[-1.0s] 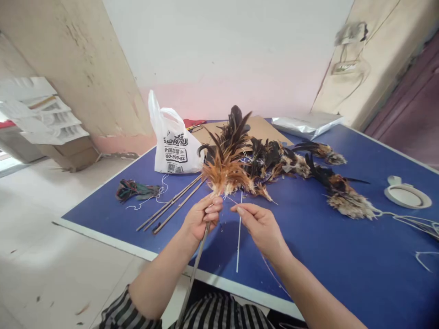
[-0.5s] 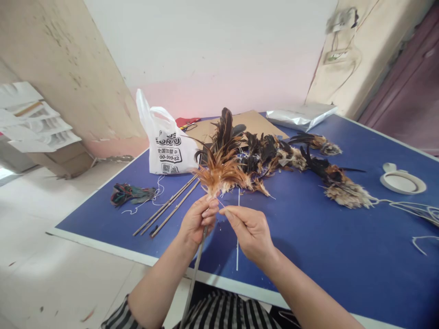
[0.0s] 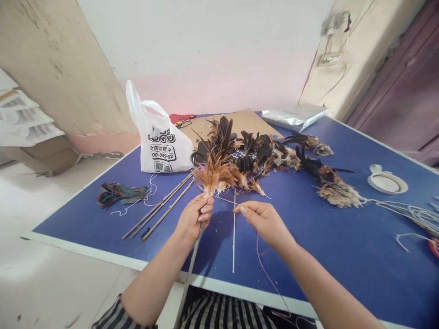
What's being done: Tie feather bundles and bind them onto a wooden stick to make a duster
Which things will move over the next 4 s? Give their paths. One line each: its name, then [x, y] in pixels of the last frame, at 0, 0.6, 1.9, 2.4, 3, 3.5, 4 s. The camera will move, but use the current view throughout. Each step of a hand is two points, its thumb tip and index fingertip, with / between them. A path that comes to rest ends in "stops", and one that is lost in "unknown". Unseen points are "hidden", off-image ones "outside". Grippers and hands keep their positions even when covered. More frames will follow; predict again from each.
thin pink string: [258, 242] [269, 233] stops
small brown feather bundle: [256, 186] [241, 181] [258, 187] [253, 190] [224, 182] [216, 188] [213, 185]
left hand: [209, 197]/[207, 198] [208, 196]/[208, 194] [209, 192]/[212, 190] [208, 192]/[212, 189] [211, 193]/[213, 192] [213, 191]/[215, 195] [213, 192]/[216, 198]
right hand: [241, 205]/[234, 208] [244, 183]/[246, 187] [270, 176]/[273, 174] [255, 189]/[252, 190] [236, 184]/[231, 184] [222, 193]/[220, 194] [216, 190]/[217, 192]

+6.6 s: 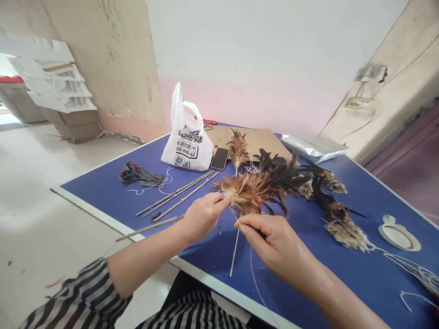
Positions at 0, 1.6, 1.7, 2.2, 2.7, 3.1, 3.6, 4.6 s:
feather duster on a wooden stick: [232, 194] [238, 185] [244, 189] [245, 198] [245, 204] [252, 198] [248, 200] [233, 191]
thin pink string: [251, 256] [302, 245] [267, 240] [298, 238] [293, 237] [303, 244] [298, 242] [284, 229]
left hand: [222, 211]/[236, 201] [236, 186]/[235, 188] [244, 193]/[243, 195] [244, 205]/[243, 201] [238, 214]/[249, 214] [247, 209]/[248, 199] [251, 211]/[249, 209] [234, 197]/[234, 199]
right hand: [244, 227]/[237, 233] [295, 224]/[296, 226] [269, 217]/[266, 210] [251, 215]/[241, 215] [240, 214]/[233, 216] [254, 213]/[245, 211] [255, 217]/[247, 215] [245, 208]/[239, 208]

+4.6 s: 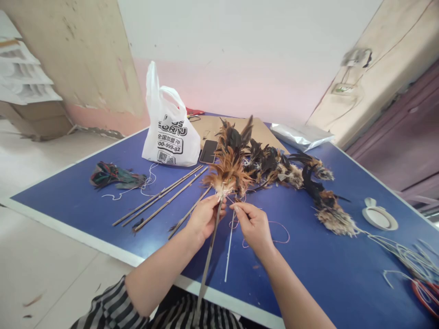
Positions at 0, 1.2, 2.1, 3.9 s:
thin pink string: [280, 228] [250, 223] [250, 223] hidden
small brown feather bundle: hidden [242, 205] [234, 189] hidden
left hand: [225, 197]/[224, 198] [218, 194]/[219, 196] [225, 200]/[228, 196] [232, 204]/[232, 197]
right hand: [237, 208]/[230, 208] [252, 207]/[250, 206] [229, 200]/[230, 202] unknown

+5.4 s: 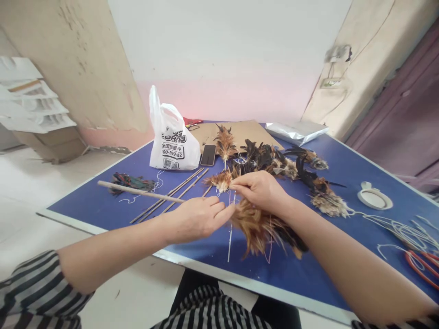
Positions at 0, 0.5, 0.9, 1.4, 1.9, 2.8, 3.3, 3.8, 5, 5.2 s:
feather duster on a wooden stick: [235, 212] [186, 165] [208, 173] [224, 185] [233, 198] [237, 201] [231, 208] [209, 202] [208, 181] [208, 179]
thin pink string: [271, 245] [255, 241] [244, 238] [232, 235] [228, 230] [222, 237] [218, 241] [266, 220] [279, 232] [280, 233]
left hand: [219, 218]/[235, 213] [183, 176]/[185, 174] [206, 177]/[206, 174] [228, 195]/[227, 194] [234, 204]/[236, 200] [230, 217]/[237, 201] [222, 222]/[230, 208] [200, 210]/[211, 203] [208, 186]/[209, 184] [208, 185]/[209, 182]

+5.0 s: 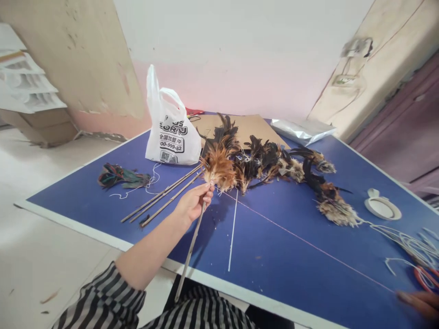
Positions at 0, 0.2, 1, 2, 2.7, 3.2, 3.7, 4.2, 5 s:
thin pink string: [290, 246] [290, 246] [290, 246] [290, 246] [290, 246] [290, 246] [290, 246] [290, 246] [212, 199]
small dark brown feather bundle: [242, 178] [242, 178] [245, 178] [218, 178] [219, 176] [221, 177] [223, 177] [222, 176] hidden
left hand: [211, 187]/[212, 184] [210, 185]/[212, 182] [205, 186]/[207, 182] [212, 187]/[216, 188] [214, 187]/[219, 187] [215, 187]/[218, 192] [216, 187]/[219, 188] [219, 190]/[220, 194] [216, 195]/[224, 185]

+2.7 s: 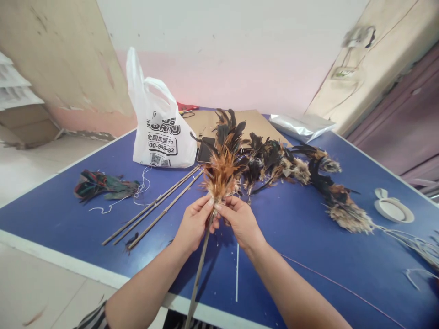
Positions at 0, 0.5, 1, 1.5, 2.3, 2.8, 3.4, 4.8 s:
feather duster on a wooden stick: [216, 196] [218, 197] [218, 197] [219, 197] [220, 198] [227, 213] [216, 252] [230, 232]
thin pink string: [309, 269] [309, 269] [309, 269] [309, 269] [213, 212] [253, 241] [339, 304] hidden
left hand: [215, 200]/[221, 199] [217, 201]/[220, 205] [218, 202]/[222, 200] [222, 206]/[223, 209] [220, 215]/[230, 201] [213, 231]/[224, 223] [190, 261]/[210, 247] [213, 253]/[223, 236]
right hand: [216, 204]/[221, 205] [220, 201]/[226, 202] [224, 197]/[229, 201] [226, 197]/[230, 197] [226, 233]/[215, 234] [228, 243]/[235, 262] [266, 226]/[257, 228] [233, 310]/outside

